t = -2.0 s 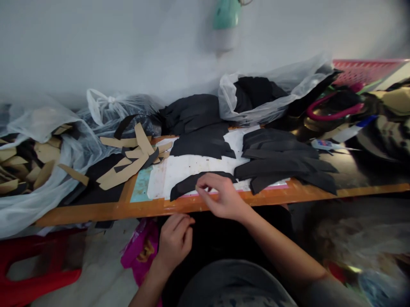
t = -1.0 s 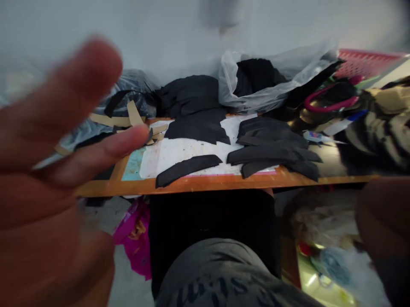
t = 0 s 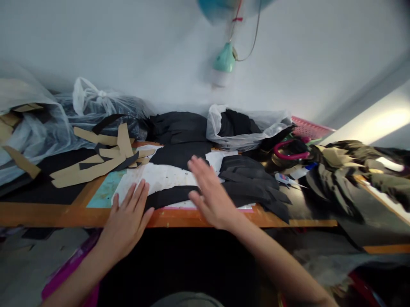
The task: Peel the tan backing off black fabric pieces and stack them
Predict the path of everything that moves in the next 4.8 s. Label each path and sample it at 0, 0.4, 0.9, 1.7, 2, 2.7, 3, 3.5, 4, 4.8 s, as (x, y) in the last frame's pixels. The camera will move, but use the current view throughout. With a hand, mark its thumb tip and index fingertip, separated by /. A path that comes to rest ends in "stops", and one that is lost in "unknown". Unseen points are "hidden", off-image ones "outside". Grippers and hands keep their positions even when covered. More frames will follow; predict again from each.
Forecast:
curved black fabric piece: (172, 195) (166, 197) (244, 182) stops
curved black fabric base piece: hidden hidden (168, 196) (164, 209) (163, 209) (160, 206) (172, 203) (172, 203) (172, 203) hidden
black strip with tan backing: hidden hidden hidden (118, 172) (115, 171) (131, 205) (164, 219) (169, 212) (150, 247) (172, 205)
tan backing paper strips: hidden hidden hidden hidden hidden hidden hidden (197, 210) (212, 242) (204, 231)
left hand: (150, 208)/(148, 185) (143, 214)/(148, 199) (139, 189)/(138, 180) (122, 179)/(123, 171) (117, 177)/(119, 171) (142, 203)/(159, 190) (160, 218)/(177, 208) (143, 215)/(144, 215) (158, 211)/(164, 201) (146, 211)/(143, 209)

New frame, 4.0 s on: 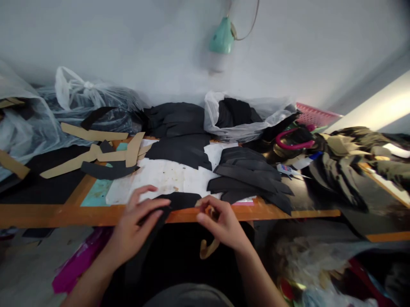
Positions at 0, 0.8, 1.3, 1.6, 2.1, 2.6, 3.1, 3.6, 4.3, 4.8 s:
black strip with tan backing: (146, 246) (170, 201) (169, 201) (171, 202) (168, 202) (166, 204) (236, 174) (251, 171) hidden hidden
tan backing paper strips: (210, 239) (203, 226) (202, 228) (203, 229) (230, 226) (257, 223) (282, 220) (272, 224) (259, 229) (245, 226)
left hand: (153, 208)/(160, 198) (143, 208)/(140, 206) (145, 208)/(147, 205) (146, 208)/(149, 204) (145, 215)/(138, 198) (121, 196)/(117, 177) (139, 182)/(142, 171) (231, 183)/(234, 167) (244, 189)/(242, 166) (190, 150)/(188, 139)
right hand: (197, 213)/(199, 211) (196, 197)/(202, 205) (197, 197)/(201, 206) (199, 199)/(201, 206) (196, 195)/(199, 192) (190, 204)/(190, 199) (255, 184)/(251, 177) (252, 186)/(249, 173) (255, 189)/(256, 190) (236, 187)/(237, 195)

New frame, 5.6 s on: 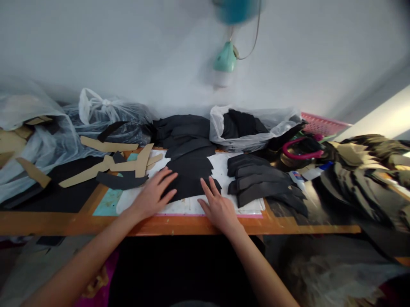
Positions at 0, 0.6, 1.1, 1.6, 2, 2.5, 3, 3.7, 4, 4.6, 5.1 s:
black strip with tan backing: (120, 182) (143, 204) (177, 239) (178, 223) (174, 211) (177, 195) (176, 195) (177, 195) (180, 193) (183, 201) (257, 183)
tan backing paper strips: (224, 251) (194, 261) (202, 282) (231, 221) (225, 219) (216, 217) (214, 216) (211, 219) (218, 215) (215, 229) (287, 226)
left hand: (173, 190)/(176, 174) (164, 220)/(175, 208) (171, 234)/(190, 225) (132, 225)/(137, 216) (144, 215)/(147, 202) (148, 206)/(145, 201) (151, 203)/(148, 200) (155, 202)/(151, 199) (158, 202)/(151, 196) (170, 209)/(170, 192) (141, 178)/(136, 172)
right hand: (201, 201)/(201, 182) (174, 216)/(174, 222) (180, 233)/(191, 233) (258, 188)/(254, 198) (186, 248)/(197, 232) (201, 188)/(211, 195) (197, 187)/(204, 192) (198, 188)/(204, 189) (210, 187)/(214, 187) (195, 197)/(201, 200) (270, 186)/(278, 182)

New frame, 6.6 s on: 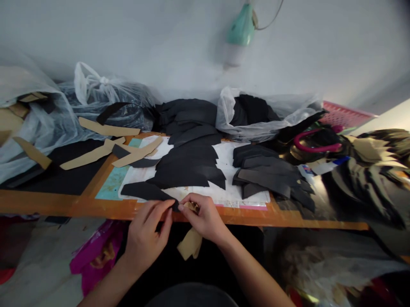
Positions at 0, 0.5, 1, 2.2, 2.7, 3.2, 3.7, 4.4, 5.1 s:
black strip with tan backing: (149, 191) (178, 212) hidden (178, 178) (177, 180) (178, 180) (175, 182) (250, 173) (259, 177)
black strip with tan backing: (138, 153) (138, 153) (138, 153) (138, 153) (138, 153) (138, 153) (138, 153) (143, 151) (186, 205)
tan backing paper strips: (190, 242) (195, 257) (223, 230) (203, 206) (203, 207) (203, 207) (204, 202) (272, 208) (229, 244)
left hand: (169, 210)/(175, 201) (160, 214)/(165, 213) unknown
right hand: (180, 206)/(179, 209) (206, 193)/(200, 198) (217, 192)/(219, 191) (203, 179)/(207, 184) (203, 180)/(207, 185) (203, 181)/(206, 186) (199, 181)/(201, 173) (257, 178)/(265, 180) (217, 203)/(214, 203)

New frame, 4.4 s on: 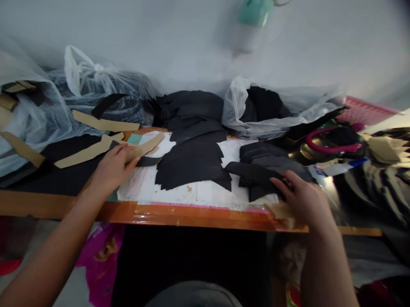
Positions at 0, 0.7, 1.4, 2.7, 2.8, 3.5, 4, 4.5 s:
black strip with tan backing: (258, 174) (268, 179) stops
black strip with tan backing: (142, 149) (186, 209) (199, 246) (169, 205) (152, 192) (218, 238) (219, 193) (199, 176)
tan backing paper strips: (282, 212) (238, 258) (223, 280) (224, 235) (238, 232) (238, 239) (240, 231) (228, 207)
left hand: (139, 158)/(135, 152) (156, 211)/(166, 197) (180, 228)/(185, 231) (122, 209)/(110, 215) (106, 201)/(94, 205) (201, 204)/(204, 173) (182, 199)/(193, 186) (178, 182)/(174, 177)
right hand: (266, 180)/(274, 182) (224, 211)/(221, 210) (235, 209)/(230, 219) (243, 192)/(238, 199) (263, 196)/(260, 204) (228, 216)/(235, 223) (258, 191)/(264, 205) (231, 176)/(239, 189)

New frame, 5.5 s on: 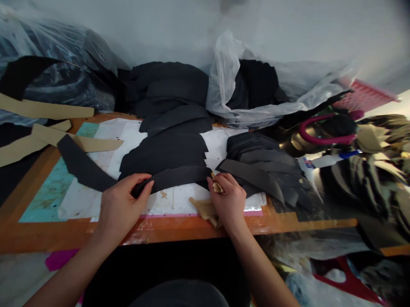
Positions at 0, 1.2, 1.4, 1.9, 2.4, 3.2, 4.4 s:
black strip with tan backing: (177, 176) (175, 177) (173, 176) (173, 176) (173, 176) (174, 175) (192, 203)
tan backing paper strips: (207, 210) (210, 222) (208, 217) (206, 218) (208, 226) (206, 216) (205, 253)
left hand: (150, 181)/(150, 177) (186, 197)/(189, 174) (183, 198)/(186, 177) (185, 198)/(185, 177) (166, 212)/(159, 181) (160, 208)/(153, 181) (187, 207)/(184, 191)
right hand: (210, 179)/(211, 185) (220, 186)/(217, 172) (210, 179)/(213, 177) (210, 180)/(210, 177) (213, 188)/(206, 180) (208, 179)/(210, 175) (203, 204)/(207, 210)

